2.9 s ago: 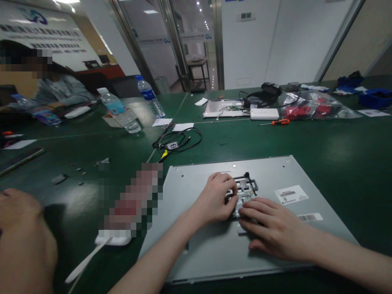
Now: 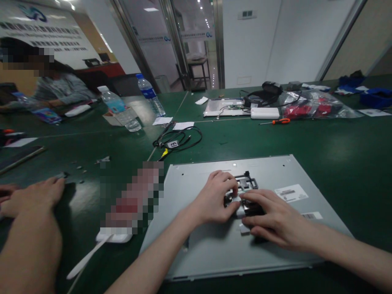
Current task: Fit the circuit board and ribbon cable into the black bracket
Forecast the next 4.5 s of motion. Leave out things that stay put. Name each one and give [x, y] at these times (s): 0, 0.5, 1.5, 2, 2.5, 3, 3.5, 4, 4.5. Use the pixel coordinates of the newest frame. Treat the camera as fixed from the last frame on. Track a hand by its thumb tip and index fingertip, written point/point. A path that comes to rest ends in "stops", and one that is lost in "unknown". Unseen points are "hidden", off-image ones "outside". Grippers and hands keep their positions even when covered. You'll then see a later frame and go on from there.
left hand: [237, 205]/[238, 199] [236, 204]/[238, 198] [239, 201]/[239, 198] [238, 201]/[238, 199] [238, 201]/[239, 199] [238, 196]/[238, 197] [236, 204]/[239, 199] stops

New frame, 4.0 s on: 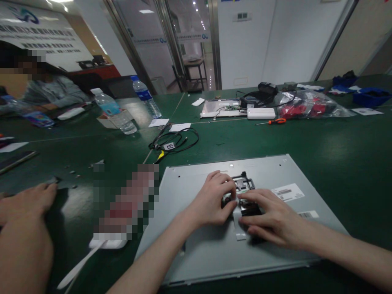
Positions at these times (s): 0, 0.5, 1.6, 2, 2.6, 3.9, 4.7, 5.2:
left hand: [234, 204]/[237, 201] [234, 205]/[237, 201] [235, 210]/[237, 202] [235, 212]/[235, 202] [238, 222]/[233, 203] [239, 229]/[236, 209] [239, 228]/[236, 206] [239, 227]/[237, 204]
right hand: [251, 229]/[239, 224] [251, 229]/[240, 225] [254, 250]/[251, 245] [259, 228]/[254, 227] [261, 211]/[259, 214] [251, 215]/[244, 208] [249, 217]/[238, 208] [244, 225]/[235, 222]

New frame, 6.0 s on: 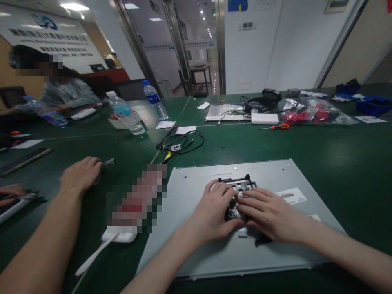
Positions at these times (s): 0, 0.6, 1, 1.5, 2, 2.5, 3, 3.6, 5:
left hand: [241, 223]/[241, 202] [242, 225]/[240, 204] [245, 224]/[242, 204] [243, 225]/[243, 205] [245, 224]/[242, 203] [244, 219]/[242, 204] [244, 220]/[240, 206] [244, 221]/[246, 200] [242, 214]/[247, 197]
right hand: [248, 222]/[236, 210] [251, 219]/[239, 205] [252, 220]/[240, 201] [252, 225]/[244, 221] [252, 227]/[242, 218] [254, 212]/[244, 200] [261, 196]/[254, 190] [259, 201]/[251, 196] [254, 226]/[242, 221]

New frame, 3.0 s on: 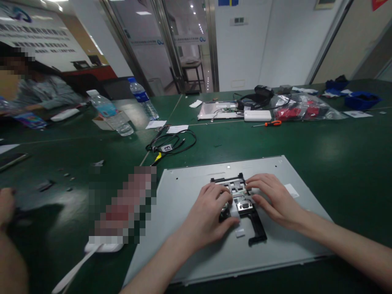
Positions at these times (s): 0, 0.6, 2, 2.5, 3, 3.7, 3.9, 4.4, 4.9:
left hand: [237, 223]/[233, 208] [237, 223]/[239, 201] [235, 216]/[240, 198] [230, 208]/[234, 199] [227, 203]/[233, 203] [231, 209]/[241, 203] [231, 210]/[241, 203] [232, 214]/[239, 208] [230, 211]/[241, 204]
right hand: [253, 196]/[247, 191] [251, 202]/[243, 197] [247, 228]/[235, 223] [248, 228]/[236, 222] [247, 227]/[234, 221] [247, 227]/[235, 222] [247, 228]/[235, 223] stops

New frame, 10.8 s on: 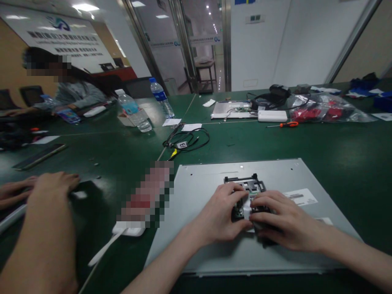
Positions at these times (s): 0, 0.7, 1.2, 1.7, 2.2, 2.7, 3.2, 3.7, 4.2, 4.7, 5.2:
left hand: [249, 227]/[252, 198] [248, 226]/[253, 200] [242, 222]/[253, 199] [242, 216]/[251, 201] [239, 214]/[251, 200] [241, 208]/[252, 201] [241, 205]/[253, 200] stops
right hand: [262, 230]/[252, 222] [261, 219]/[252, 221] [260, 220]/[252, 224] [260, 222]/[251, 224] [262, 223]/[252, 226] [264, 221]/[253, 225] stops

